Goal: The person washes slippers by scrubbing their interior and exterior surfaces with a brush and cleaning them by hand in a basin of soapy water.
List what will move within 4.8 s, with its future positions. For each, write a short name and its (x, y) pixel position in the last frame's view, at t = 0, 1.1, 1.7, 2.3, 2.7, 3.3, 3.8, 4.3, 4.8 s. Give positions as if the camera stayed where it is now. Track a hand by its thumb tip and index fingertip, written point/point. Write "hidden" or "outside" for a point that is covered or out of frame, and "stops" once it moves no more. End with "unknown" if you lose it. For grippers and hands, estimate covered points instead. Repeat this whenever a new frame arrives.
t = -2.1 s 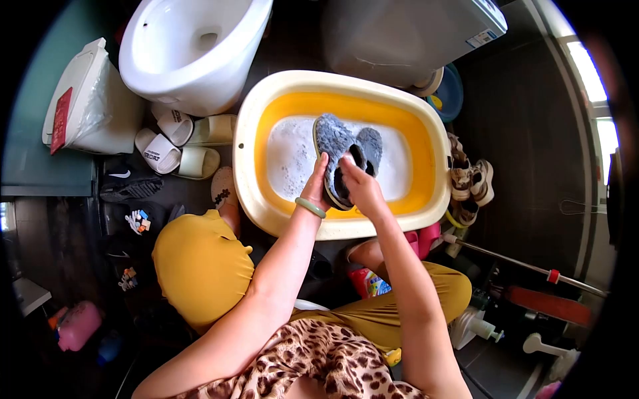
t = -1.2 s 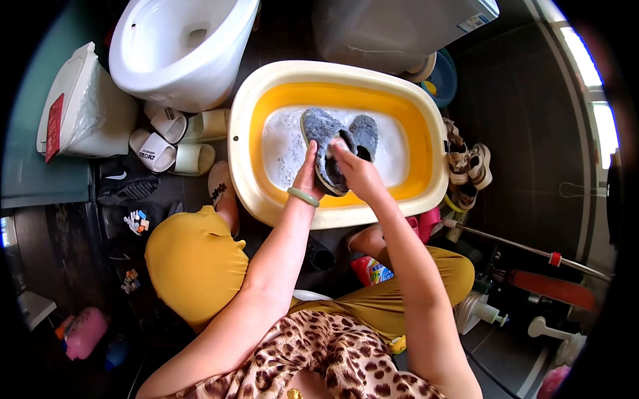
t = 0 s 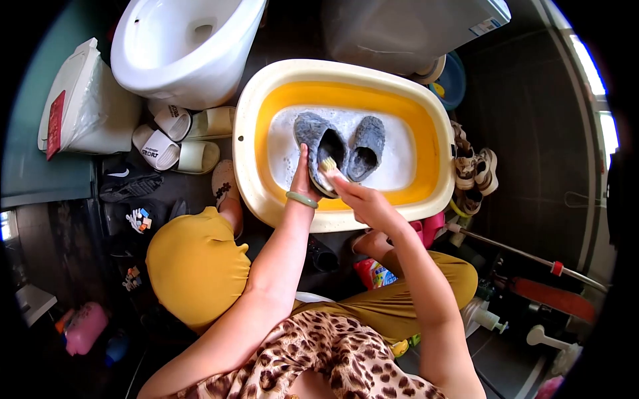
gray fuzzy slipper: (321, 152) (339, 159) (337, 158) (343, 167) (361, 158) (407, 164) (400, 166) (402, 164) (365, 153)
small scrub brush: (332, 171) hidden (346, 162) (362, 121) (383, 109) (429, 110) (420, 117) (418, 113) (384, 105)
left hand: (292, 127)/(318, 126) (321, 137)/(332, 134) (320, 135)/(330, 132) (314, 134)/(340, 131) (284, 126)/(321, 126) (282, 150)/(289, 151) (325, 149)/(319, 141) (389, 106)/(389, 114) (379, 104)/(390, 111)
right hand: (332, 170)/(324, 160) (338, 142)/(338, 140) (342, 156)/(340, 148) (352, 138)/(367, 126) (379, 129)/(387, 125) (423, 135)/(431, 132) (419, 142)/(426, 138) (410, 129)/(414, 127) (381, 118)/(386, 120)

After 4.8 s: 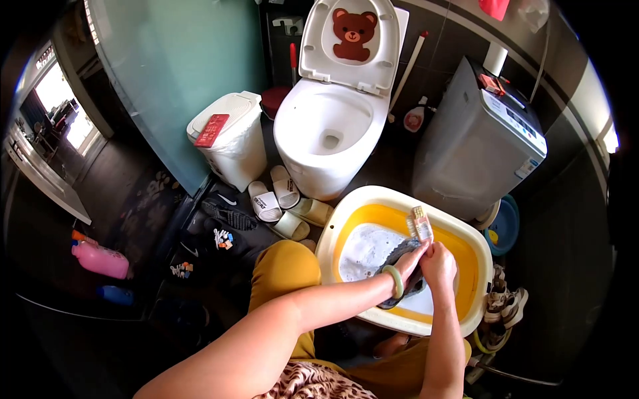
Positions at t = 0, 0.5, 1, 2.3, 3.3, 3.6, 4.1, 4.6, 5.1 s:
gray fuzzy slipper: (401, 259) (400, 248) (405, 249) (404, 256) (413, 257) (412, 248) (412, 246) (409, 252) (400, 250)
small scrub brush: (422, 226) (422, 239) (410, 242) (416, 244) (444, 237) (405, 255) (409, 251) (425, 248) (431, 243)
left hand: (419, 225)/(428, 234) (407, 219)/(416, 222) (388, 211)/(407, 215) (392, 210)/(415, 220) (402, 211)/(428, 225) (387, 208)/(407, 224) (387, 202)/(411, 219) (396, 208)/(417, 219) (416, 219)/(428, 226)
right hand: (417, 235)/(422, 238) (412, 249)/(420, 246) (409, 255)/(412, 237) (413, 252)/(414, 237) (439, 247)/(443, 231) (407, 269)/(406, 251) (410, 268)/(408, 251) (418, 266)/(426, 241) (410, 249)/(421, 243)

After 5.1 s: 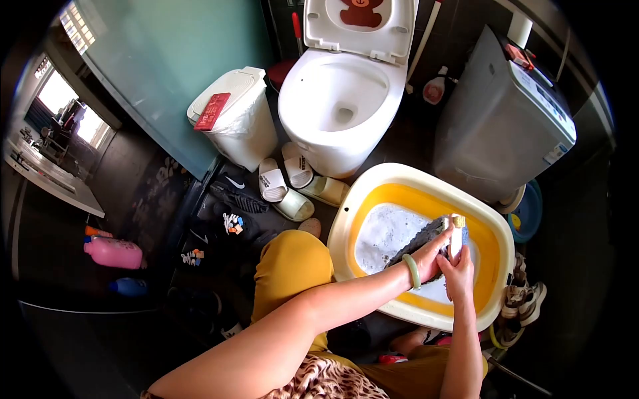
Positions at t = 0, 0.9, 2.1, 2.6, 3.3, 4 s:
gray fuzzy slipper: (421, 242) (429, 242) (421, 254) (426, 258) (423, 259) (432, 258)
small scrub brush: (455, 236) (454, 226) (470, 248) hidden hidden hidden
left hand: (441, 211)/(454, 218) (450, 231)/(458, 229) (408, 207)/(436, 214) (418, 222)/(434, 230) (416, 223)/(430, 232) (421, 225)/(429, 226)
right hand: (433, 242)/(445, 235) (445, 232)/(454, 238) (460, 251)/(475, 231) (424, 231)/(420, 228) (423, 229)/(420, 230) (435, 218)/(424, 220)

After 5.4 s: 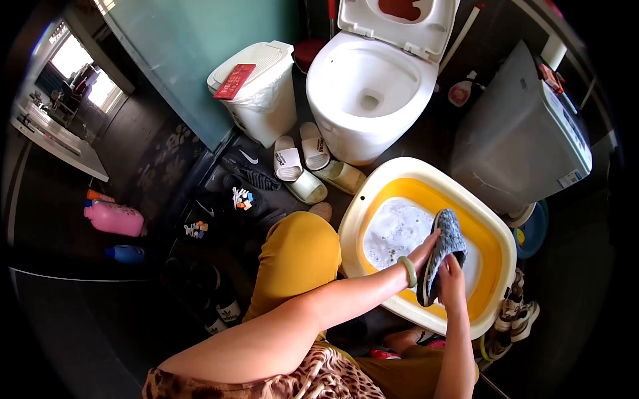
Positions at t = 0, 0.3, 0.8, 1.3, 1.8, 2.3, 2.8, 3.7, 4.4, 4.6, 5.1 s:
gray fuzzy slipper: (439, 251) (442, 253) (442, 262) (438, 257) (436, 245) (433, 249) (436, 246) (443, 264) (437, 253) (442, 267) (421, 250)
left hand: (431, 214)/(447, 228) (431, 214)/(442, 221) (433, 226)/(441, 232) (429, 220)/(440, 227) (421, 208)/(434, 217) (418, 213)/(430, 222) (424, 214)/(427, 211) (437, 228)/(442, 225) (430, 220)/(434, 218) (438, 234)/(440, 223) (419, 211)/(429, 220)
right hand: (431, 251)/(432, 242) (438, 237)/(435, 227) (438, 233)/(434, 230) (431, 250)/(435, 239) (424, 255)/(426, 243) (424, 255)/(424, 244) (425, 252)/(421, 251) (439, 254)/(440, 243) (429, 265)/(433, 248) (436, 250)/(438, 242) (423, 274)/(424, 259)

